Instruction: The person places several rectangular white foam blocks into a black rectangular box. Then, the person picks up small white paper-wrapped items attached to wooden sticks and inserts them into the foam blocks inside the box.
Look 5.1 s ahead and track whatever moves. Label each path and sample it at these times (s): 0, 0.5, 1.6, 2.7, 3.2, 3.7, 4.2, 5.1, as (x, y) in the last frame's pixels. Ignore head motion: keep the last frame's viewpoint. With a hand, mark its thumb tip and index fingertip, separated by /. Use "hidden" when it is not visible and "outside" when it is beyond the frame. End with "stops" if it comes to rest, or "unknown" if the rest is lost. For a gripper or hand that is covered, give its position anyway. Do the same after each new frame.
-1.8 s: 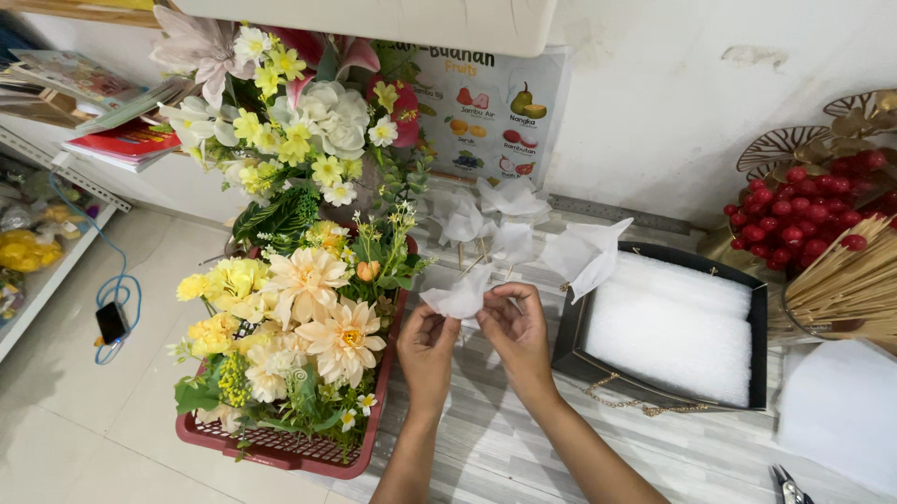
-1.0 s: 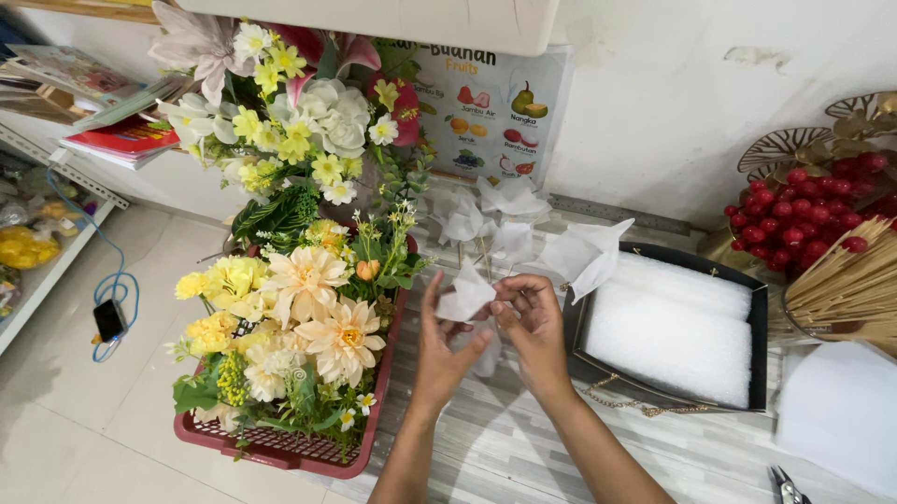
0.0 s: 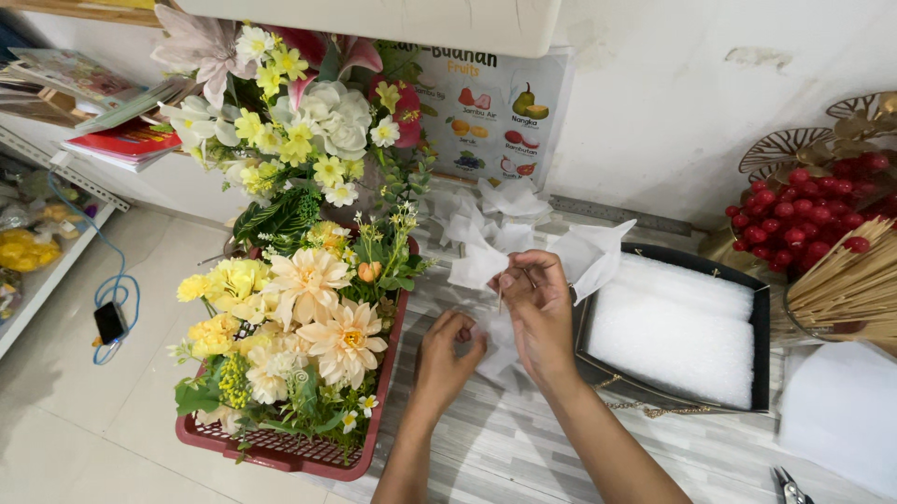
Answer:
white paper flower on a wooden stick: (478, 265) (468, 283) (475, 294) (485, 303) (471, 301) (546, 282) (599, 256) (628, 262)
left hand: (484, 339)/(477, 336) (477, 319)/(489, 306) (481, 306)/(475, 309) (494, 307)/(496, 306) (461, 283)/(456, 318) (438, 277)/(491, 269) (559, 303)/(584, 285) (586, 295)/(600, 245)
right hand: (502, 277)/(521, 261) (502, 297)/(508, 282) (496, 315)/(501, 303) (506, 320)/(503, 324) (500, 350)/(487, 336) (577, 349)/(578, 346) (645, 281)/(642, 261) (617, 279)/(619, 278)

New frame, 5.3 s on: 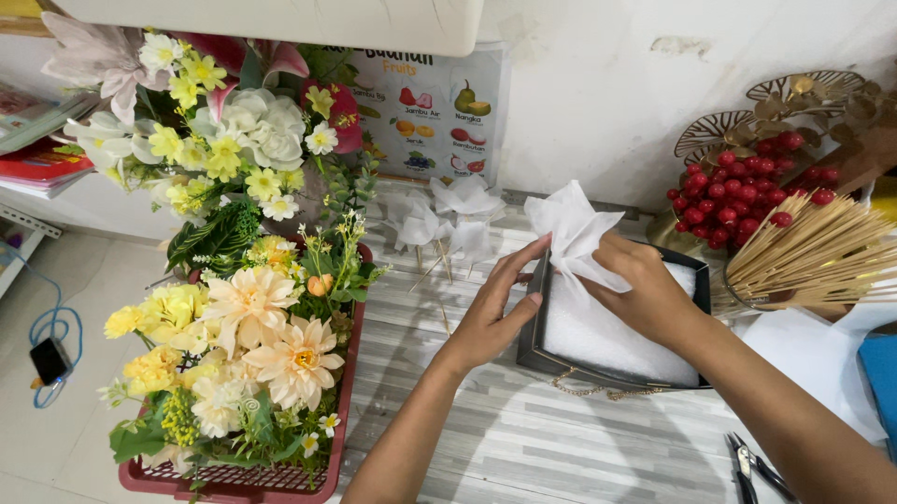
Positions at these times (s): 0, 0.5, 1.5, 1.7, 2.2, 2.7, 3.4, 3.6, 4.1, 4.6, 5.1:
white paper flower on a wooden stick: (577, 255) (566, 258) (550, 255) (540, 260) (547, 263) (549, 270) (545, 268) (546, 268) (554, 269) stops
white paper flower on a wooden stick: (445, 370) (445, 370) (445, 370) (445, 370) (445, 370) (445, 370) (445, 370) (445, 370) (445, 370) (445, 370) (419, 377)
left hand: (540, 294)/(544, 237) (548, 305)/(524, 229) (547, 306)/(519, 229) (549, 310)/(517, 228) (552, 313)/(501, 225) (506, 273)/(510, 260) (512, 264)/(508, 246) (521, 265)/(504, 231) (432, 253)/(419, 229) (196, 345)/(185, 335) (161, 374)/(153, 366)
right hand: (575, 273)/(580, 270) (580, 272)/(574, 262) (567, 273)/(569, 264) (566, 274)/(561, 268) (562, 272)/(563, 271) (563, 275)/(565, 271) (564, 272)/(566, 270) (569, 272)/(567, 273) (645, 287)/(634, 275) (484, 366)/(437, 337) (428, 345)/(431, 345)

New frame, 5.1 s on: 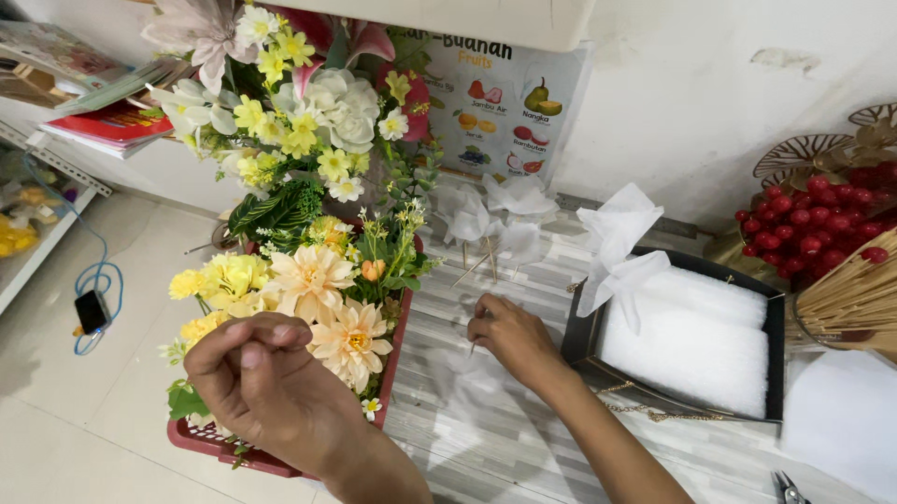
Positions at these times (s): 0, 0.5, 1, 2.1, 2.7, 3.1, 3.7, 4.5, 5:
white paper flower on a wooden stick: (467, 375) (490, 281) (489, 266) (507, 284) (513, 301) (523, 301) (539, 266) (540, 267) (528, 267)
left hand: (253, 346)/(245, 337) (387, 289)/(397, 279) (501, 297)/(472, 254) (504, 286)/(488, 276) (514, 290)/(495, 291) (502, 277)/(497, 281) (550, 288)/(546, 287) (549, 275)/(540, 300) (543, 266)/(537, 270)
right hand: (472, 343)/(475, 343) (503, 324)/(499, 319) (513, 330)/(501, 312) (523, 306)/(519, 298) (539, 310)/(528, 301) (551, 296)/(552, 292) (553, 296)/(556, 298) (548, 296)/(561, 302) (537, 300)/(551, 296)

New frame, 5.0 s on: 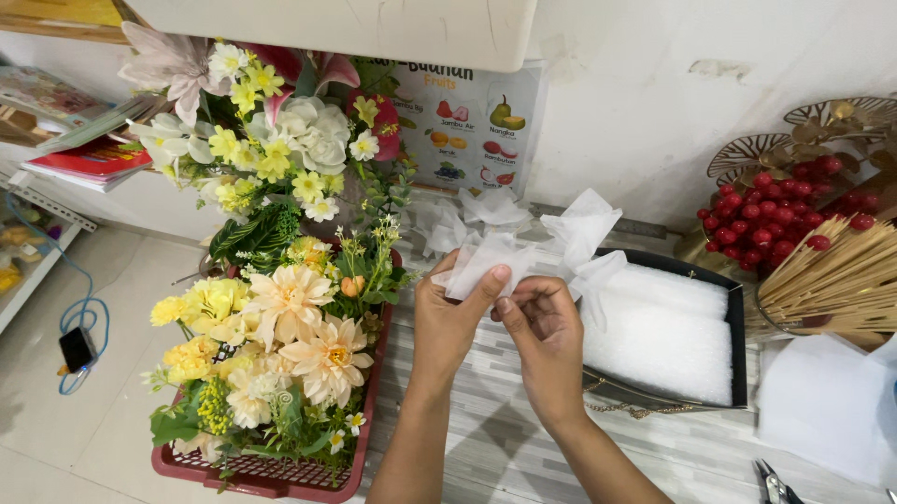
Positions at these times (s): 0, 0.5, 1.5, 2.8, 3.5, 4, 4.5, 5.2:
white paper flower on a wooden stick: (488, 267) (491, 278) (493, 281) (627, 254) (588, 288) (574, 294) (566, 296) (556, 298)
left hand: (504, 267)/(500, 272) (457, 260)/(460, 307) (513, 283)/(512, 276) (556, 295)/(593, 280) (567, 316)/(579, 270) (576, 338)/(571, 259) (582, 351)/(567, 246) (549, 311)/(556, 249)
right hand: (502, 299)/(515, 295) (497, 310)/(501, 320) (520, 347)/(519, 349) (605, 287)/(621, 293) (613, 301)/(614, 299) (607, 303)/(604, 298) (599, 313)/(601, 303) (599, 306)/(600, 310)

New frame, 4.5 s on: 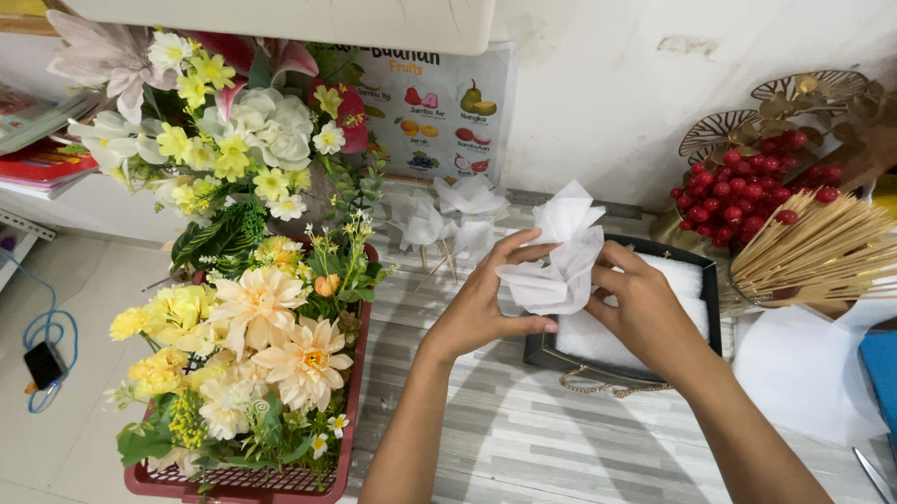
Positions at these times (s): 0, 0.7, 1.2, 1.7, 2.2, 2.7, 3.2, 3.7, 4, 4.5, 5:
white paper flower on a wooden stick: (542, 284) (532, 286) (532, 296) (541, 305) stops
left hand: (560, 339)/(541, 233) (525, 301)/(530, 237) (530, 271)/(517, 274) (525, 273)/(519, 273) (533, 283)/(533, 272) (523, 276)/(527, 261) (424, 229)/(440, 217) (295, 279)/(293, 255) (258, 316)/(253, 293) (258, 321)/(257, 306) (324, 279)/(328, 262)
right hand: (576, 298)/(578, 288) (576, 292)/(577, 295) (569, 294)/(568, 295) (579, 296)/(575, 290) (579, 296)/(572, 289) (583, 275)/(575, 265) (581, 271)/(575, 270) (597, 273)/(585, 255) (496, 379)/(485, 364) (445, 272)/(450, 266) (438, 277)/(443, 262)

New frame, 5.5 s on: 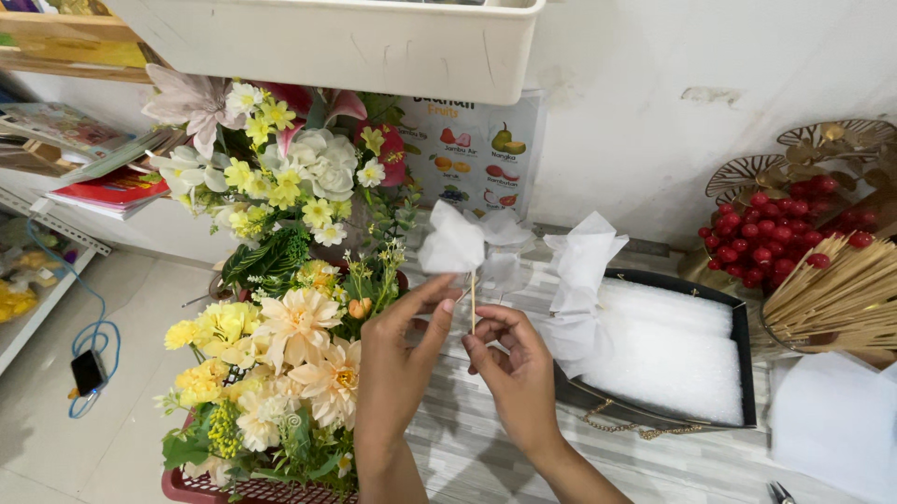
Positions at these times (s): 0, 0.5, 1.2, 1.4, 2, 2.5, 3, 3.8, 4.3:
white paper flower: (453, 242) (475, 275) (519, 305) (520, 303) (490, 285) (429, 220) (409, 230) (439, 241) (439, 241)
wooden stick: (472, 304) (469, 341) (507, 382) (516, 384) (527, 389) (632, 479) outside (746, 480) (759, 463)
black box with white foam and gold chain: (659, 350) (659, 350) (659, 350) (659, 350) (659, 350) (659, 350) (659, 350) (659, 350) (639, 305)
left hand: (453, 306)/(456, 275) (469, 305)/(451, 284) (510, 326)/(488, 299) (514, 322)/(487, 300) (487, 305)/(468, 292) (444, 239)/(428, 221) (420, 236)/(386, 235) (546, 400)/(547, 354) (567, 364)/(551, 318)
right hand: (468, 338)/(475, 313) (470, 372)/(473, 343) (504, 359)/(498, 363) (513, 361)/(502, 359) (532, 406)/(518, 389) (631, 492)/(621, 473) (725, 498)/(707, 478) (681, 453)/(706, 439) (654, 380)/(675, 353)

